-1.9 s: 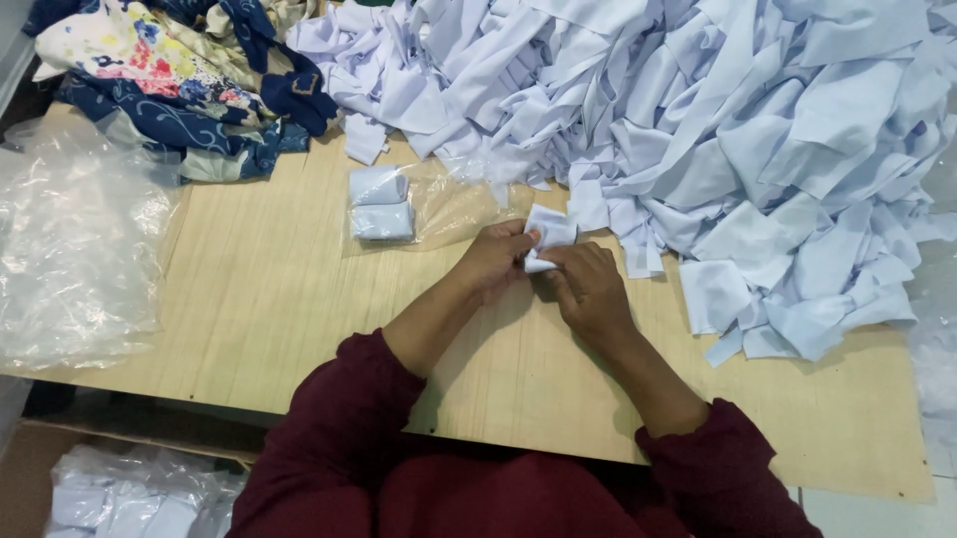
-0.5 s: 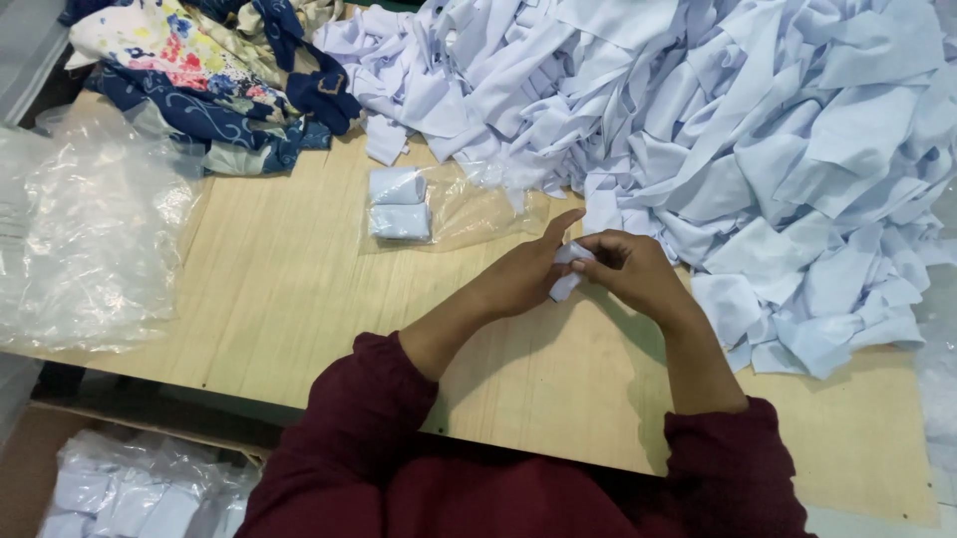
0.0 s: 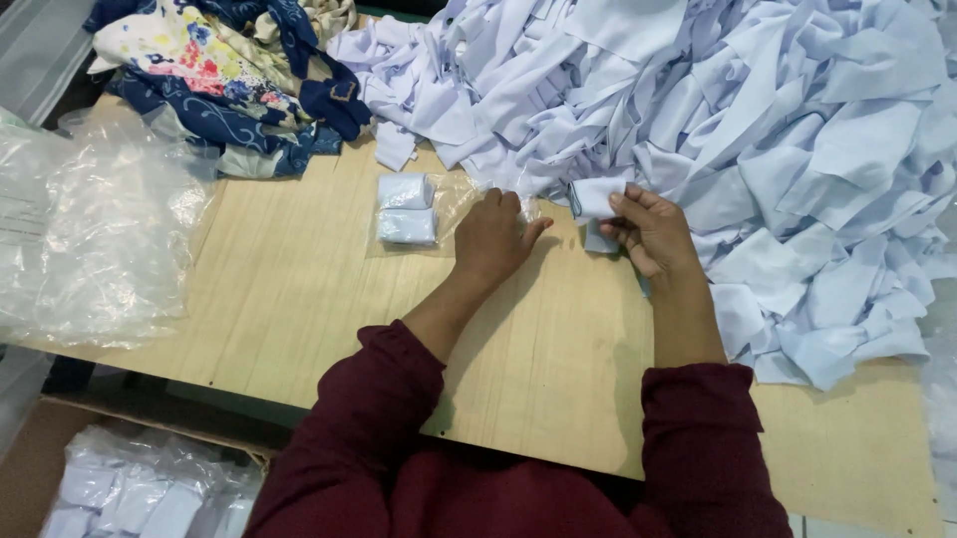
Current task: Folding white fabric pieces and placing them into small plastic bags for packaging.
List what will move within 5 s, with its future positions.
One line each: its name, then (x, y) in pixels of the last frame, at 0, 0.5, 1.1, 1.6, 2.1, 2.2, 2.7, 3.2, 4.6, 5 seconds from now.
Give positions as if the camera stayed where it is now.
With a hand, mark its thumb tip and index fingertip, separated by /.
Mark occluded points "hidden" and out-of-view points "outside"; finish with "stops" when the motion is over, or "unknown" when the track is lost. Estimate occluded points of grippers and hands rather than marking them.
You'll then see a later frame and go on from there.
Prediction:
folded white fabric bundle: (598, 199) (591, 235) (560, 219) (548, 221) (535, 224) (534, 224) (515, 218) (514, 220) (505, 209) (493, 201)
small clear plastic bag with fabric bundles: (453, 212) (488, 233) (498, 236) (501, 237) (497, 236) (497, 235) (494, 236) (498, 237) (504, 225) (497, 219)
left hand: (544, 221)/(515, 214) (567, 244)/(560, 246) (572, 254)/(569, 245) (581, 285)/(566, 226) (576, 282)/(557, 222) (576, 281)/(558, 221) (561, 287)/(555, 218) (511, 257)/(521, 212) (537, 253)/(527, 208) (573, 241)/(580, 207)
right hand: (611, 200)/(616, 196) (597, 231)/(600, 225) (571, 220)/(581, 210) (573, 220)/(580, 219) (563, 241)/(568, 226) (563, 240)/(567, 229) (558, 247)/(555, 249) (565, 246)/(561, 251) (588, 214)/(586, 189) (711, 248)/(718, 238)

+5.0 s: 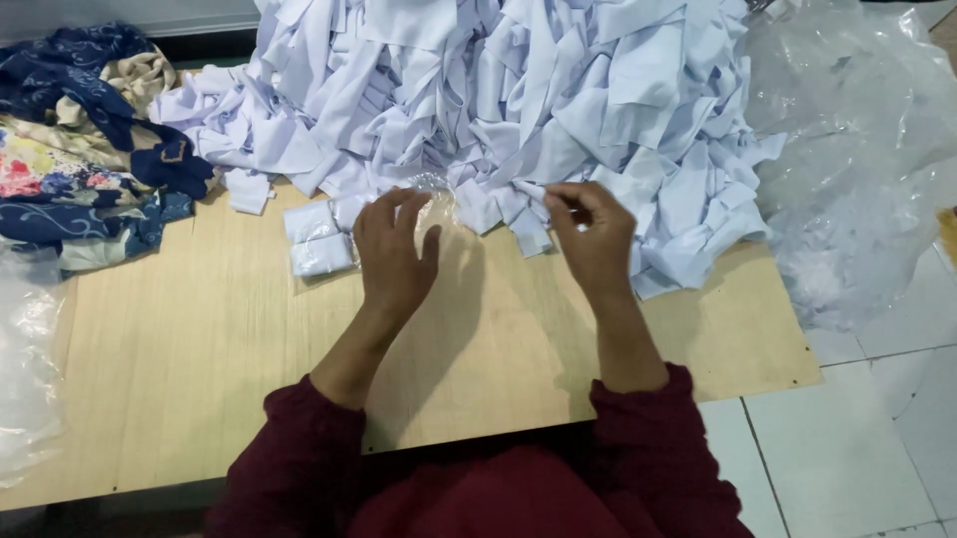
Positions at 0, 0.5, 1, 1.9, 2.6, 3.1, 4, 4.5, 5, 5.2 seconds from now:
curved white fabric piece: hidden (696, 200) (714, 168) (439, 317) (431, 329) stops
rectangular white fabric piece: hidden hidden hidden (594, 257) (594, 257) (543, 265) (469, 234) (461, 250) (478, 243) (483, 235)
left hand: (437, 229)/(428, 196) (665, 207)/(664, 198) (689, 178)/(680, 176) (358, 348)/(352, 346) (418, 326)/(410, 291) (547, 271)/(536, 275) (451, 252)/(430, 217) (413, 234)/(424, 231) (449, 284)/(450, 244) (419, 274)/(429, 245)
right hand: (548, 198)/(549, 187) (695, 179)/(692, 168) (731, 135)/(734, 128) (566, 304)/(551, 298) (644, 242)/(641, 241) (544, 308)/(541, 301) (468, 211)/(473, 217) (480, 200)/(478, 201) (489, 194)/(492, 189) (535, 175)/(537, 171)

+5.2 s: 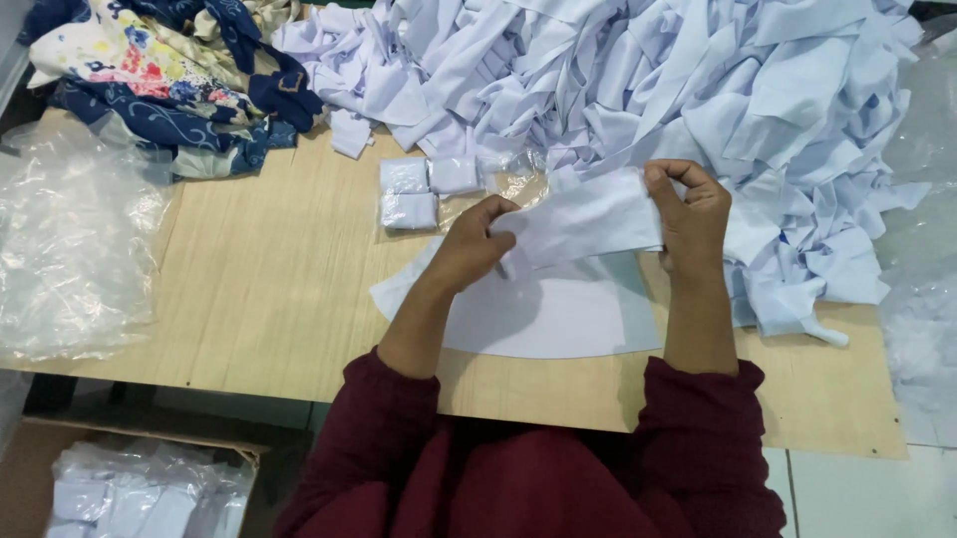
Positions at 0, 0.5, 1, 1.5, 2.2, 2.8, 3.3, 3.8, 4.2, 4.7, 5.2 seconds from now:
curved white fabric piece: (520, 302) (520, 302) (520, 302) (520, 302) (520, 302) (520, 302) (520, 302) (520, 302) (523, 300) (548, 297) (543, 294)
rectangular white fabric piece: (579, 221) (572, 243) (543, 284) (529, 285) (546, 283) (537, 287) (542, 287) stops
left hand: (508, 246)/(523, 220) (496, 227)/(495, 207) (464, 278)/(462, 252) (448, 269)/(450, 255) (467, 277)/(466, 265) (457, 288)/(444, 260) (462, 289)/(443, 259) (426, 275)/(417, 259) (402, 296)/(390, 298) (449, 294)/(460, 290) (460, 344)/(467, 338)
right hand: (651, 170)/(653, 166) (634, 217)/(643, 185) (615, 270)/(618, 248) (590, 276)/(597, 277) (626, 280)/(628, 277) (618, 273)/(621, 272) (615, 276)/(618, 274) (623, 268)/(622, 269) (639, 259)/(639, 257) (635, 260)/(630, 255) (632, 355)/(629, 344)

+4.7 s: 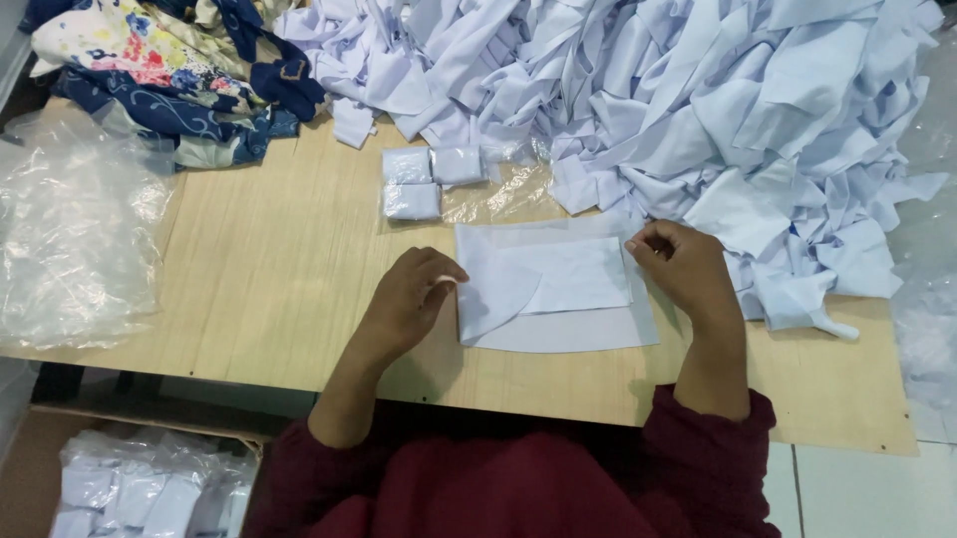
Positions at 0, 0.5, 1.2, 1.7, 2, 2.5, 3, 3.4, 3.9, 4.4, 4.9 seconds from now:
curved white fabric piece: (550, 287) (548, 286) (549, 265) (545, 264) (542, 265) (546, 279) (552, 284) (554, 287) (554, 289) (553, 288) (561, 285)
left hand: (450, 284)/(462, 280) (461, 334)/(469, 329) (460, 278)/(461, 276) (454, 270)/(449, 251) (464, 268)/(449, 226) (458, 277)/(464, 276) (467, 320)/(474, 315) (475, 317)/(482, 312) (485, 320)/(494, 314) (491, 317)/(526, 300) (514, 291)/(532, 299)
right hand: (639, 250)/(635, 245) (635, 346)/(633, 335) (632, 254)/(632, 245) (621, 248)/(623, 235) (613, 244)/(606, 226) (634, 259)/(625, 260) (628, 265)/(629, 263) (634, 272)/(627, 267) (633, 270)/(627, 267) (634, 266)/(626, 264) (467, 342)/(478, 315)

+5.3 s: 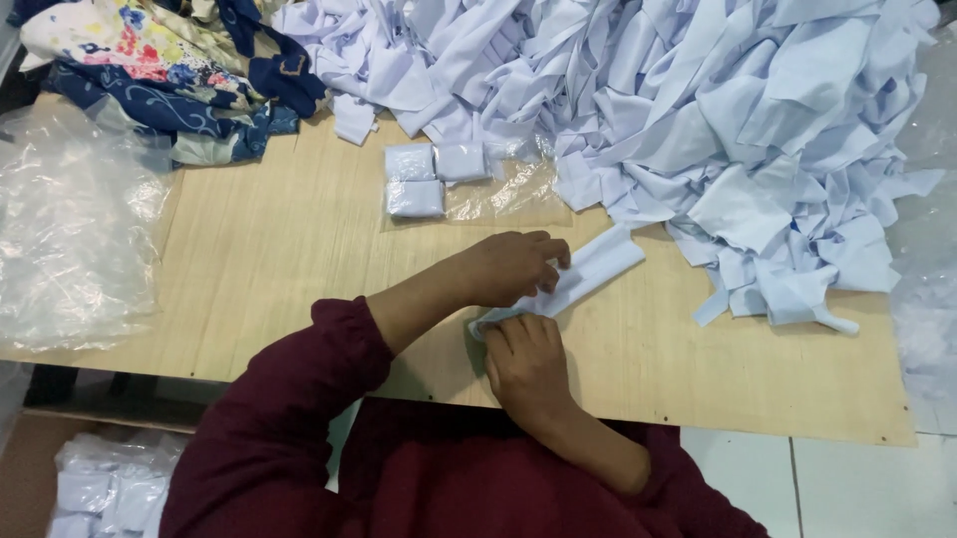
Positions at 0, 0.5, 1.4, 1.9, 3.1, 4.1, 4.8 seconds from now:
curved white fabric piece: (565, 282) (559, 289) (583, 268) (582, 268) (571, 235) (554, 201) (545, 224)
left hand: (528, 295)/(544, 289) (539, 292)/(560, 295) (565, 276)/(557, 256) (564, 278)/(554, 270) (563, 239)/(550, 226) (536, 209)/(550, 197) (540, 214)/(543, 202)
right hand: (494, 337)/(488, 332) (490, 350)/(484, 343) (598, 241)/(606, 227) (601, 240)/(607, 229) (590, 222)/(583, 203) (553, 214)/(557, 210) (555, 228)/(553, 210)

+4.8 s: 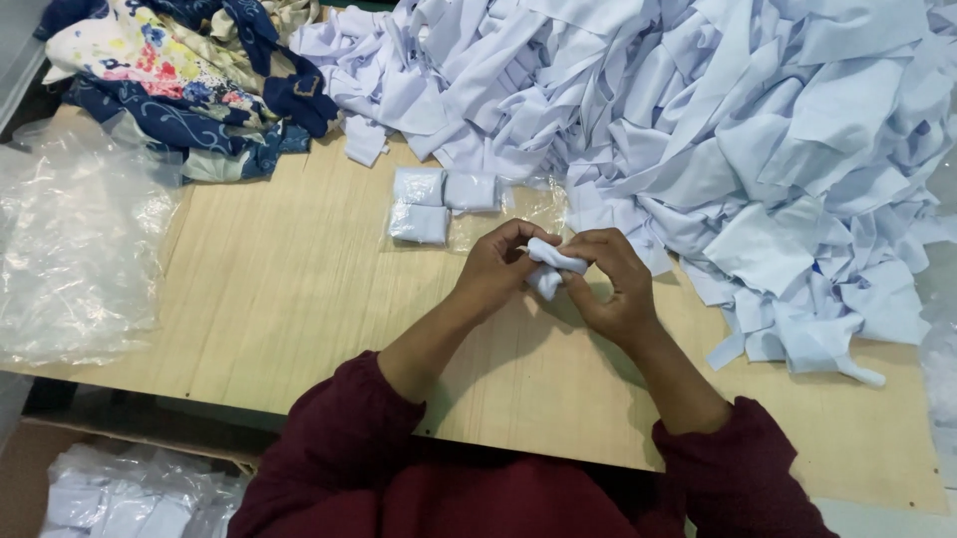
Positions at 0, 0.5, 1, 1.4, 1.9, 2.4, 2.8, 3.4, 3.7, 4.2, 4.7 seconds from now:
small clear plastic bag with fabric bundles: (476, 211) (476, 211) (476, 211) (476, 211) (476, 211) (463, 217) (456, 219) (453, 220) (455, 224) (470, 223) (465, 220)
curved white fabric piece: (552, 263) (541, 261) (553, 257) (554, 253) (597, 222) (541, 222) (510, 226) (452, 236) (444, 240) hidden hidden
left hand: (547, 251)/(551, 239) (537, 251)/(541, 238) (548, 251)/(549, 230) (548, 252)/(548, 234) (481, 205)/(486, 200) (516, 230)/(510, 227) (535, 264)/(523, 235) (536, 303)/(515, 226) (489, 240)/(495, 184) (502, 219)/(495, 183) (501, 211)/(492, 178)
right hand: (563, 268)/(561, 251) (546, 281)/(546, 259) (574, 254)/(567, 233) (565, 254)/(568, 231) (611, 220)/(618, 209) (547, 216)/(551, 202) (531, 237)/(520, 224) (498, 240)/(490, 223) (514, 244)/(495, 215) (543, 212)/(525, 189) (531, 211)/(540, 181)

